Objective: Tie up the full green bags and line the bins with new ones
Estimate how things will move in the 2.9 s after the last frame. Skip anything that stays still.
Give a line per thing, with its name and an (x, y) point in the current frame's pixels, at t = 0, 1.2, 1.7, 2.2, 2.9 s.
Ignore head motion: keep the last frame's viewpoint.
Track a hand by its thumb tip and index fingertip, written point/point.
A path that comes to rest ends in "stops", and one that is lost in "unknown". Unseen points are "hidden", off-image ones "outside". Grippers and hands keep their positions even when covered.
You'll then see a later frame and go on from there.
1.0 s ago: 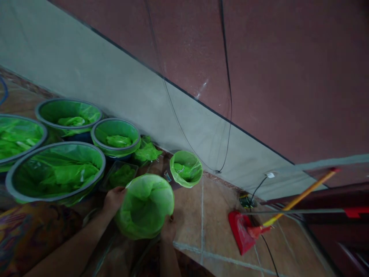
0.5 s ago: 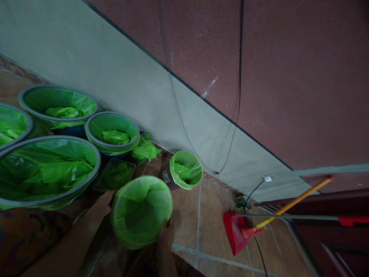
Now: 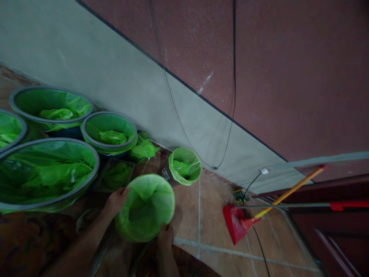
small round bin with grey rim: (145, 209) (155, 211) (156, 208) (156, 208) (151, 211)
green bin liner bag: (145, 207) (153, 210) (158, 206) (154, 209) (151, 210)
left hand: (126, 189)/(127, 193) (136, 193)/(128, 188) (136, 197)/(136, 191) (142, 187)/(135, 181) (143, 183)/(144, 177)

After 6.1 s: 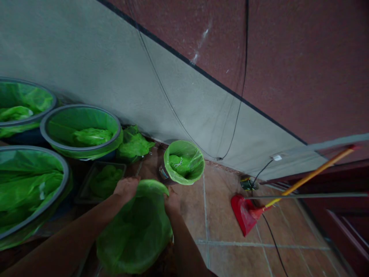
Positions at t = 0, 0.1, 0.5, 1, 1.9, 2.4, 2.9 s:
small round bin with grey rim: (135, 226) (137, 221) (139, 217) (136, 221) (135, 225) (137, 220) (136, 223)
green bin liner bag: (137, 225) (138, 220) (140, 216) (137, 219) stops
left hand: (136, 188)/(139, 183) (137, 190)/(142, 173) (145, 175)/(143, 167) (137, 182)/(142, 183) (148, 183)/(147, 181) (142, 188)/(148, 170) (148, 176)/(148, 180)
right hand: (167, 195)/(166, 191) (171, 202)/(170, 200) (179, 198)/(179, 196) (166, 191)/(164, 185) (159, 187)/(157, 184) (168, 212)/(177, 204) (167, 184)/(163, 187)

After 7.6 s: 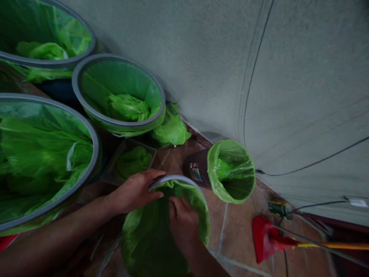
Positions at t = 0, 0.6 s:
left hand: (162, 194)/(166, 175) (161, 181)/(161, 183)

